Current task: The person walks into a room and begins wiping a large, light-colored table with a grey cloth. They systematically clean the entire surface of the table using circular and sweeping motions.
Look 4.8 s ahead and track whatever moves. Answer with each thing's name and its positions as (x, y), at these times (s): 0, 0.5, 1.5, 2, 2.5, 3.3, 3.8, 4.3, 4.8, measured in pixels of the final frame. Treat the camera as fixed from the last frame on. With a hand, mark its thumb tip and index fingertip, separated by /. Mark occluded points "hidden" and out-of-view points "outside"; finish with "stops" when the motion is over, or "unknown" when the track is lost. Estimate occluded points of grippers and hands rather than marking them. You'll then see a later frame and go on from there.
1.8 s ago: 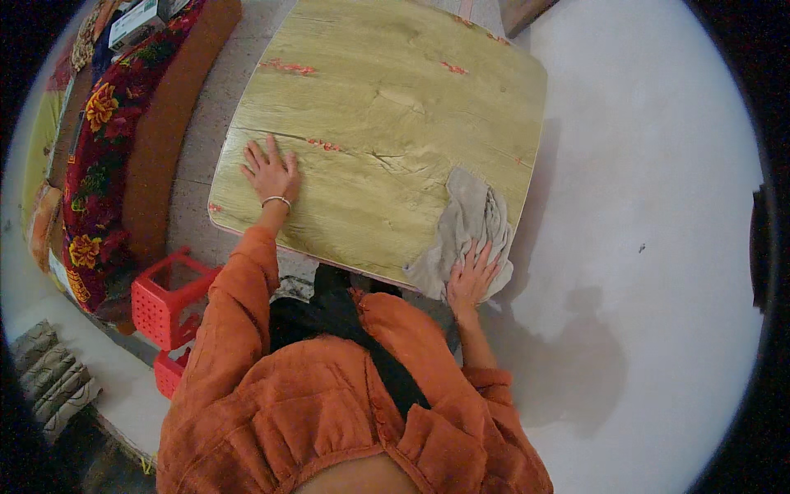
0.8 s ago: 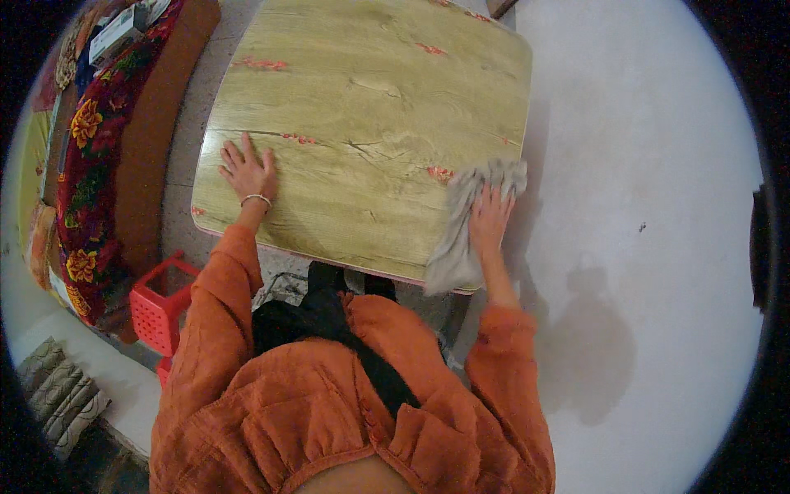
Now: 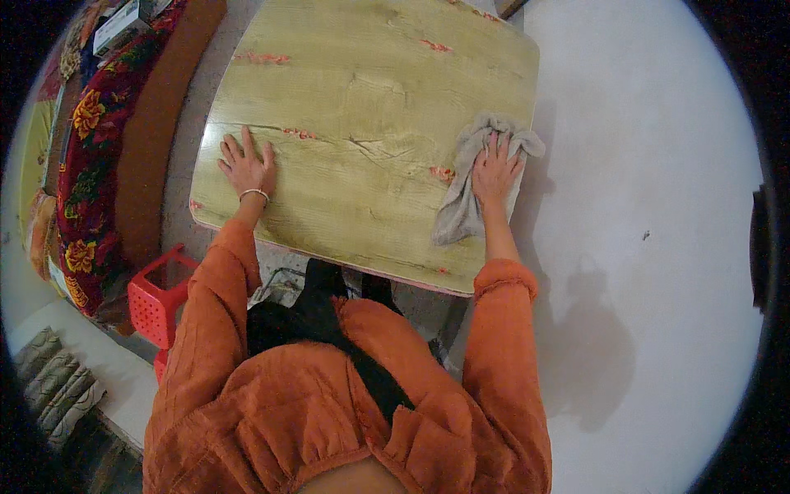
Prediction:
grey cloth: (484, 170) (430, 211) (400, 237) (372, 184) (416, 145) (369, 179) (369, 127) (372, 138) (354, 183)
right hand: (480, 159)/(492, 139) (394, 215)/(393, 187) (387, 267)/(382, 249) (348, 227)/(342, 202) (378, 167)/(378, 138) (351, 220)/(341, 197) (336, 158)/(330, 135) (353, 159)/(349, 125) (345, 204)/(332, 171)

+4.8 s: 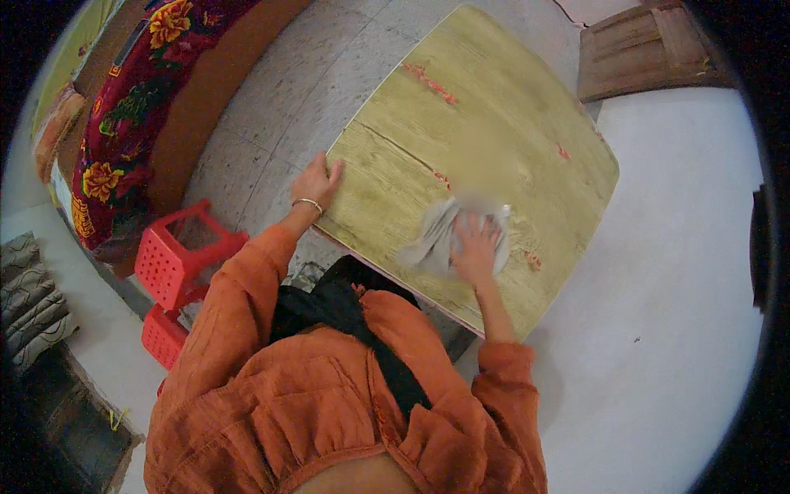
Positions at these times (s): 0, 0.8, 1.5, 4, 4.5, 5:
grey cloth: (462, 236) (452, 162) (406, 161) (434, 214) (432, 215) (422, 198)
right hand: (446, 249)/(448, 219) (423, 182)/(428, 146) (380, 193)/(375, 156) (418, 270)/(416, 232) (418, 264)/(414, 227) (405, 238)/(398, 205)

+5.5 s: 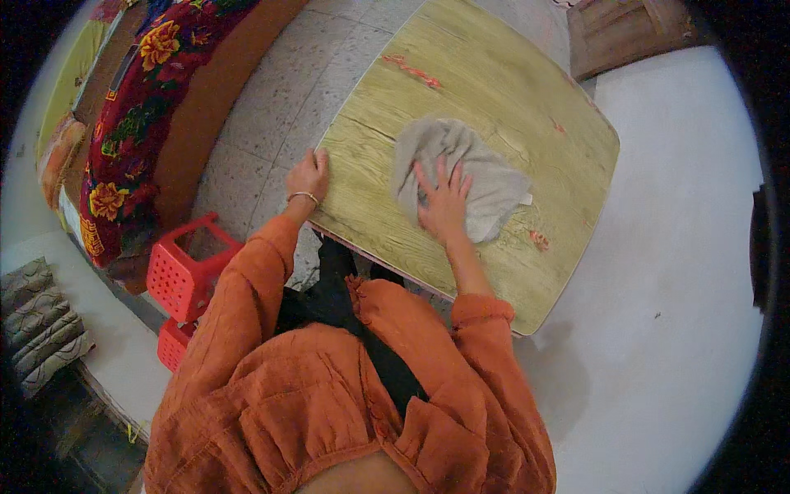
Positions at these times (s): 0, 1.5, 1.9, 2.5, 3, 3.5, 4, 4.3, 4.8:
grey cloth: (457, 178) (477, 255) (495, 207) (510, 234) (538, 252) (549, 236) (561, 226) (520, 276) (560, 232)
left hand: (324, 151)/(314, 161) (323, 151)/(313, 161) (320, 149)/(311, 155) (317, 147)/(306, 151) (313, 156)/(293, 142) (378, 213)/(333, 197) (398, 225)/(348, 208) unknown
right hand: (423, 207)/(423, 168) (465, 280)/(475, 245) (465, 237)/(474, 198) (472, 257)/(486, 225) (506, 269)/(521, 242) (530, 251)/(543, 225) (545, 239)/(553, 214) (515, 311)/(509, 288) (550, 249)/(570, 226)

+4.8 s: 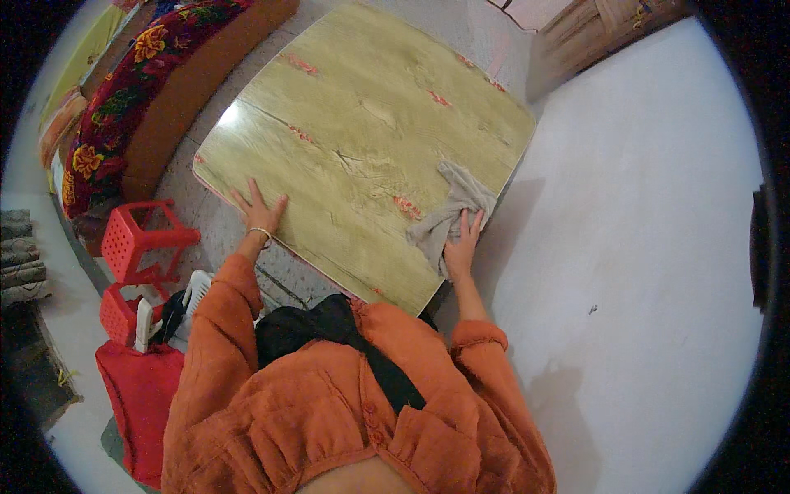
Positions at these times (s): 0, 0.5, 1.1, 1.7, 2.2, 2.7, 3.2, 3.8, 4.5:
grey cloth: (453, 215) (467, 200) (491, 198) (495, 199) (491, 194) (486, 189) (453, 196) (425, 192) (432, 203)
left hand: (284, 198)/(247, 178) (281, 205)/(242, 187) (273, 207)/(232, 221) (262, 207)/(269, 217) (260, 201)/(269, 211) (263, 200)/(251, 215) (308, 220)/(264, 219) (315, 217)/(272, 213) (313, 218)/(271, 212)
right hand: (442, 235)/(464, 207) (469, 203)/(489, 181) (502, 186)/(491, 184) (505, 183)/(496, 181) (499, 183)/(493, 180) (496, 177)/(491, 173) (439, 218)/(441, 197) (425, 232)/(412, 207) (410, 239)/(410, 207)

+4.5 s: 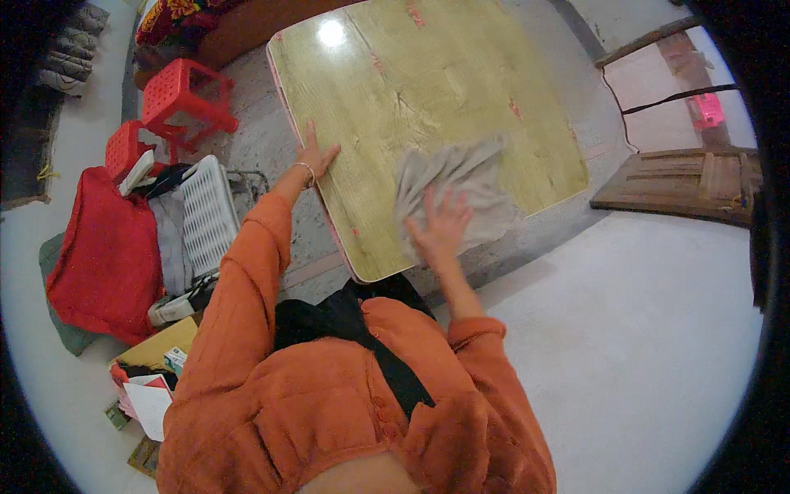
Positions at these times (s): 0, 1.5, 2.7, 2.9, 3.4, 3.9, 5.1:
grey cloth: (454, 198) (547, 170) (554, 161) (507, 166) (541, 147) (552, 159) (467, 163)
left hand: (339, 148)/(307, 122) (354, 174)/(307, 145) (351, 175)/(307, 147) unknown
right hand: (414, 219)/(433, 189) (542, 164)/(563, 153) (532, 151)/(547, 138) (473, 188)/(477, 160) (509, 155)/(523, 131) (533, 149)/(550, 135) (441, 174)/(443, 147)

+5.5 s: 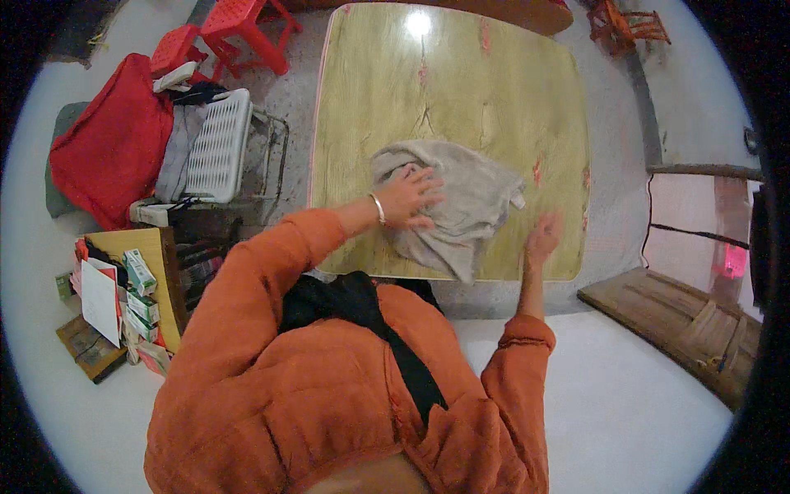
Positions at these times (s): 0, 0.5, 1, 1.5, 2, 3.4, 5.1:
grey cloth: (447, 203) (408, 215) (382, 224) (368, 186) (398, 155) (391, 179) (380, 134)
left hand: (423, 224)/(442, 191) (398, 238)/(407, 212) (358, 247)/(364, 226) (362, 190)/(356, 163) (410, 163)/(412, 139) (378, 181)/(400, 169) (382, 158)/(389, 136)
right hand: (541, 213)/(553, 204) (555, 197)/(573, 190) stops

